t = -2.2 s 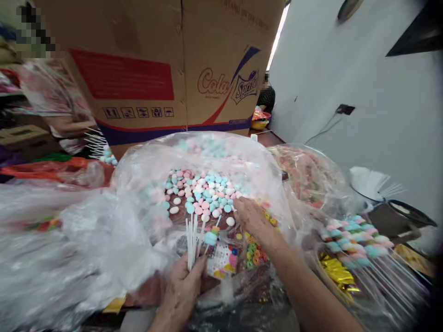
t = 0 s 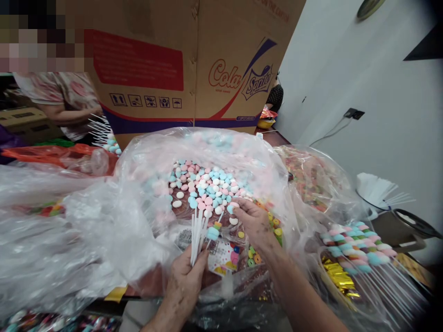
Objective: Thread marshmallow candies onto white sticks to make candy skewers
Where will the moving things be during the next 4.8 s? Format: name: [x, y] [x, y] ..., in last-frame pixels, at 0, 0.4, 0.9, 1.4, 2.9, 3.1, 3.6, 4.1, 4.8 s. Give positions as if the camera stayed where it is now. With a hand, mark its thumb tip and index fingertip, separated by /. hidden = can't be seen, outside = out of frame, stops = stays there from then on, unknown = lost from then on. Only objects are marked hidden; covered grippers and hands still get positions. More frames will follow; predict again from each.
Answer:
blue and pale pink marshmallow: [233, 208] [233, 215] [233, 224] [232, 219] hidden hidden [234, 212] [232, 213] [226, 216]
left hand: [210, 249]/[211, 250] [208, 248]/[207, 253] [207, 249]/[208, 255] [207, 249]/[209, 250] [205, 250]/[207, 254] [206, 250]/[207, 256] [211, 252]/[216, 258] [211, 252]/[213, 266] [209, 252]/[211, 265]
right hand: [231, 208]/[228, 203] [221, 225]/[216, 223] [239, 216]/[233, 214] [233, 229]/[226, 231] [224, 225]/[219, 226] [225, 227]/[218, 226] [235, 211]/[232, 206] [233, 212]/[230, 206] [229, 219]/[223, 208]

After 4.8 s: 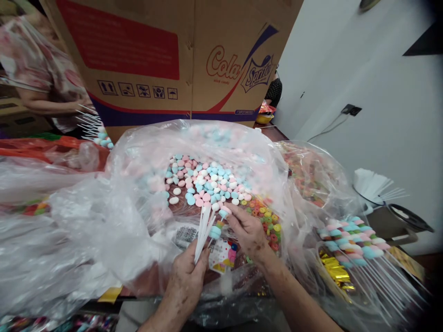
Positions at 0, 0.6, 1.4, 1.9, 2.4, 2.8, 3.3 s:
blue and pale pink marshmallow: [225, 212] [215, 224] [217, 224] [218, 224] [218, 224] [218, 224] [225, 229]
left hand: [208, 249]/[210, 262] [205, 250]/[207, 263] [206, 250]/[208, 258] [208, 250]/[208, 257] [206, 249]/[207, 256] [207, 250]/[205, 263] [212, 253]/[220, 245]
right hand: [228, 216]/[222, 204] [220, 231]/[207, 218] [248, 215]/[246, 217] [257, 216]/[248, 217] [253, 226]/[251, 232] [253, 225]/[249, 226] [235, 216]/[234, 208]

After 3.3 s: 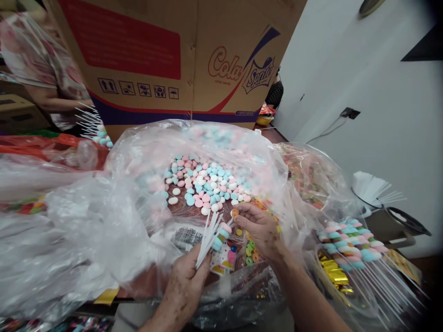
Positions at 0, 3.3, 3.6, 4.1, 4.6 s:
bundle of white sticks: [207, 239] [186, 234] [187, 234] [205, 239] [206, 238]
candy skewer stick: [219, 241] [204, 233] [206, 234] [217, 240] [217, 239]
blue and pale pink marshmallow: [224, 231] [208, 222] [210, 222] [223, 230] [223, 230]
orange gummy ring: [235, 213] [212, 213] [214, 214] [228, 222] [227, 221]
white marshmallow: hidden [226, 224] [224, 225] [236, 213] [231, 213]
left hand: [211, 255]/[219, 246] [203, 246]/[199, 263] [204, 248]/[201, 263] [209, 253]/[215, 256] [208, 253]/[215, 258]
right hand: [235, 217]/[234, 210] [231, 223]/[223, 221] [227, 228]/[220, 230] [240, 210]/[239, 209] [233, 214]/[231, 206]

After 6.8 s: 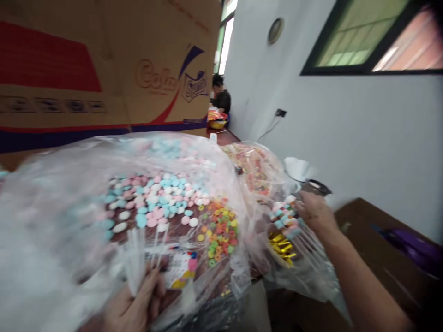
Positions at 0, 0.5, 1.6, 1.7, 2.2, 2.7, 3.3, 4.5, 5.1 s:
bundle of white sticks: [136, 261] [134, 262] [138, 262] [137, 262] [139, 261] [154, 258] [155, 258] [146, 261] [145, 261]
candy skewer stick: [162, 247] [159, 247] [161, 247] [161, 248] [162, 248] [171, 252] [171, 252] [164, 254] [164, 254]
blue and white marshmallow: hidden hidden hidden hidden hidden [179, 220] [177, 224] [163, 255] [164, 255]
left hand: [161, 269]/[163, 294] [154, 268]/[155, 274] [157, 269]/[157, 272] [156, 269]/[157, 272] [159, 268]/[160, 272] [164, 272]/[167, 271] [162, 272]/[170, 271] [159, 270]/[163, 272] [158, 270]/[163, 267]
right hand: [294, 201]/[292, 198] [194, 218]/[192, 224] [193, 211]/[189, 211] [190, 208]/[187, 209] [190, 214]/[183, 212] [179, 219]/[179, 216] [178, 223]/[173, 218] [214, 216]/[212, 221] [203, 227]/[201, 234]

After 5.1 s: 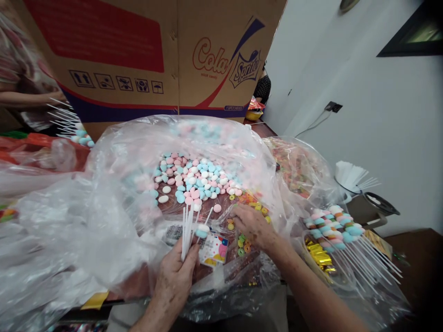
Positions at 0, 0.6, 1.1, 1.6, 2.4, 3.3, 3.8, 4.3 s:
bundle of white sticks: [187, 231] [187, 231] [187, 232] [187, 232] [186, 232] [202, 236] stops
candy skewer stick: [202, 230] [203, 228] [203, 229] [203, 229] [203, 229] [212, 236] stops
blue and white marshmallow: [202, 231] [202, 230] [203, 230] [203, 230] [203, 230] [212, 238] stops
green gummy ring: hidden hidden hidden hidden hidden [227, 211] [226, 214] [217, 224]
left hand: [198, 243]/[200, 241] [199, 244]/[200, 250] [200, 243]/[202, 246] [198, 245]/[200, 250] [200, 245]/[200, 251] [204, 249]/[212, 245] [204, 249]/[213, 246] [203, 247]/[211, 241]
right hand: [237, 216]/[233, 221] [237, 206]/[235, 207] [245, 208]/[240, 208] [246, 223]/[240, 225] [234, 225]/[229, 227] [227, 215]/[226, 209] [227, 218]/[222, 212] [225, 226]/[211, 213]

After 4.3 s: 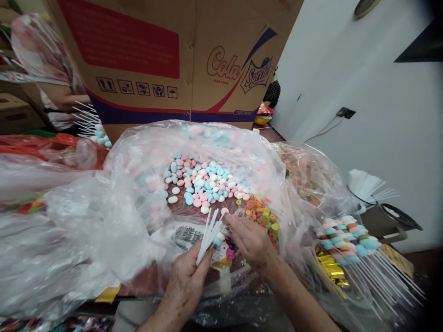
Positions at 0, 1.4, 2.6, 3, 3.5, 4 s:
bundle of white sticks: [208, 236] [180, 232] [201, 233] stops
candy skewer stick: [218, 239] [200, 230] [214, 236] stops
blue and white marshmallow: [219, 239] [200, 231] [213, 237] stops
green gummy ring: [225, 228] [204, 220] [219, 226] stops
pink and white marshmallow: [224, 211] [210, 209] [231, 207] [227, 210] [226, 211] [230, 208]
left hand: [211, 250]/[218, 244] [199, 240]/[198, 257] [209, 247]/[212, 251] [208, 248]/[213, 250] [207, 247]/[209, 262] [208, 247]/[213, 249]
right hand: [233, 230]/[220, 216] [216, 209]/[209, 209] [231, 208]/[230, 203] [228, 211]/[222, 204] [227, 210]/[223, 205] [229, 208]/[228, 201]

